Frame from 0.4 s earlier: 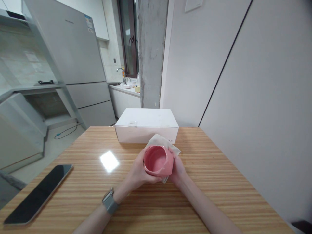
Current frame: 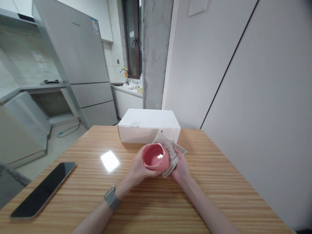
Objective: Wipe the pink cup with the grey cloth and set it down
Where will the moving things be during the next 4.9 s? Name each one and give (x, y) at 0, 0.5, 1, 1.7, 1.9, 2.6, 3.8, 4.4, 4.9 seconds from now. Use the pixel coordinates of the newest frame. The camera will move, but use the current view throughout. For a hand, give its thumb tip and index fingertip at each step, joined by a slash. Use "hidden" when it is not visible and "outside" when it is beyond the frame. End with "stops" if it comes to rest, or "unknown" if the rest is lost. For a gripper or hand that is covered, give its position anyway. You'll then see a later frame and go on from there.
pink cup: (156, 158) (151, 155) (156, 157) (150, 152) (153, 155) (159, 159) (155, 152) (195, 157) (203, 155)
grey cloth: (170, 153) (165, 157) (169, 158) (162, 156) (165, 153) (171, 150) (217, 195) (224, 198) (229, 197)
left hand: (160, 172)/(153, 145) (157, 163)/(147, 143) (149, 152)/(148, 143) (151, 154)/(145, 142) (156, 163)/(147, 145) (160, 177)/(152, 145) (151, 154)/(149, 147) (200, 165)/(190, 145) (210, 163)/(198, 145)
right hand: (172, 147)/(166, 145) (166, 154)/(163, 147) (171, 152)/(167, 148) (164, 159)/(162, 147) (165, 156)/(164, 146) (171, 146)/(161, 147) (213, 170)/(203, 176) (234, 200)/(221, 177) (240, 202)/(226, 179)

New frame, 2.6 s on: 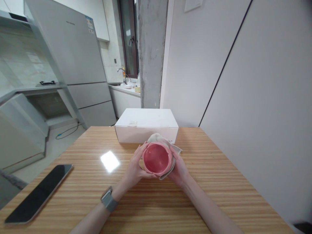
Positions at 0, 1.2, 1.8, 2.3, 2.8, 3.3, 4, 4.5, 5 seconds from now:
pink cup: (157, 159) (152, 152) (193, 155) (201, 153) (200, 153) stops
grey cloth: (168, 150) (214, 192) (221, 196) (227, 194) stops
left hand: (157, 177)/(149, 144) (148, 153)/(147, 146) (198, 163)/(188, 144) (208, 161)/(196, 144) (198, 164)/(190, 150) (148, 189)/(151, 192) (147, 197)/(148, 204) stops
right hand: (169, 145)/(158, 146) (211, 168)/(201, 174) (232, 197)/(220, 174) (238, 198)/(224, 176) (234, 182)/(227, 173) (161, 192)/(161, 202) (157, 198)/(155, 208) stops

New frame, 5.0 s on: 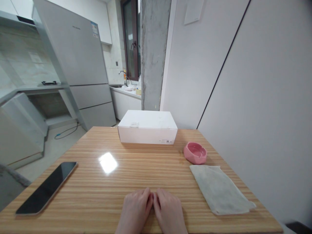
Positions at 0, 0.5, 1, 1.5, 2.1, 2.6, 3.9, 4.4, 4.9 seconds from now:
pink cup: (195, 153) (195, 153) (195, 153) (195, 153) (195, 153) (195, 153) (198, 153) (189, 151) hidden
left hand: (147, 194)/(149, 201) (147, 194)/(149, 201) (147, 194)/(149, 201) (147, 194)/(149, 201) (147, 194)/(149, 201) (147, 194)/(149, 200) (204, 165)/(192, 141) (193, 159)/(184, 139) unknown

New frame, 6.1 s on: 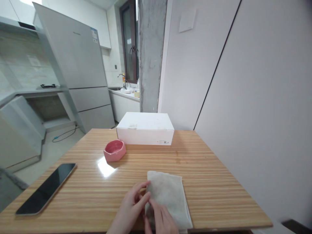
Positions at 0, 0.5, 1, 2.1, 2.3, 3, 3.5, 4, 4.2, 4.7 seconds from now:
grey cloth: (168, 197) (161, 197) (98, 196) (90, 198) stops
left hand: (149, 193)/(150, 182) (146, 202)/(150, 188) (83, 196)/(87, 185) (143, 193)/(145, 199) stops

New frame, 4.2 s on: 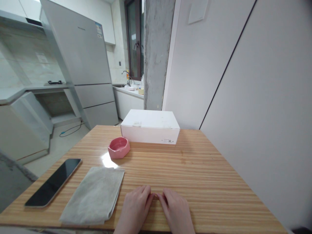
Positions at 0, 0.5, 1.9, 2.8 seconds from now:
left hand: (149, 193)/(150, 199) (149, 192)/(150, 198) (150, 194)/(151, 200) (126, 152)/(122, 140)

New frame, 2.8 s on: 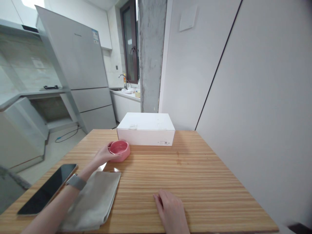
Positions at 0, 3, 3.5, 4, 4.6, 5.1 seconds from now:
pink cup: (119, 151) (149, 153) (149, 163) (144, 158) (140, 163) (143, 162)
grey cloth: (97, 200) (158, 149) (160, 161) (152, 163) (150, 176) (151, 168)
left hand: (122, 155)/(118, 144) (154, 161)/(145, 143) (146, 148)/(155, 148) (146, 150)/(151, 146) (144, 150)/(148, 158) (146, 150)/(151, 153)
right hand: (157, 195)/(158, 203) (158, 147)/(157, 145) (162, 159)/(157, 153) (153, 172)/(147, 157) (147, 183)/(140, 168) (150, 177)/(144, 160)

